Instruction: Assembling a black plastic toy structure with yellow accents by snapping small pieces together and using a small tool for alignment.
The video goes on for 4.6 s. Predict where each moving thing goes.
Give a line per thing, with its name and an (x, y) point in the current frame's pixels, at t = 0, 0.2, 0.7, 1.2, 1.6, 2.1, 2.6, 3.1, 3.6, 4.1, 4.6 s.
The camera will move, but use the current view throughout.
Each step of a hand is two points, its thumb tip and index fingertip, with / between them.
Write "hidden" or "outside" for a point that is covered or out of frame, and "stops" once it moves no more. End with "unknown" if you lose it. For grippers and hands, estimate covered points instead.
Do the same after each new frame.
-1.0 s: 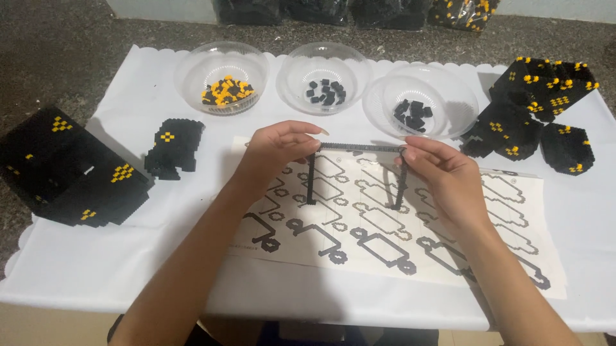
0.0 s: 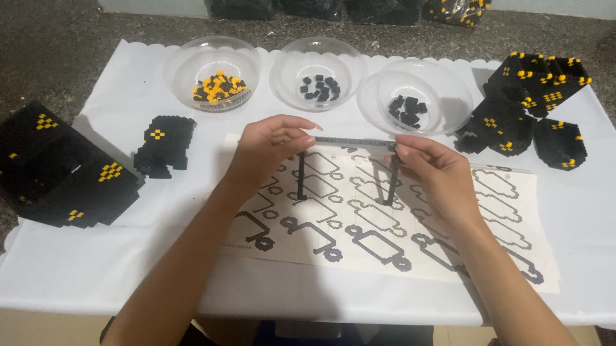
black U-shaped brick frame: (350, 143) (349, 142) (350, 145) (351, 143) (344, 130) (346, 135) (352, 132) (355, 131) (355, 131) (350, 141) (348, 156)
left hand: (310, 140)/(313, 126) (309, 138)/(311, 125) (313, 140)/(311, 124) (313, 141)/(311, 123) (304, 131)/(297, 116) (305, 133)/(295, 118) (311, 132)/(303, 114) (314, 143)/(305, 118) (313, 138)/(302, 119) (307, 146)/(305, 130) (309, 154)/(309, 146)
right hand: (395, 151)/(395, 140) (394, 153)/(394, 141) (395, 154)/(395, 140) (396, 154)/(397, 139) (396, 152)/(393, 141) (396, 155)/(394, 144) (402, 152)/(401, 141) (410, 148)/(408, 133) (408, 148)/(403, 136) (401, 158)/(396, 152) (396, 161)/(393, 158)

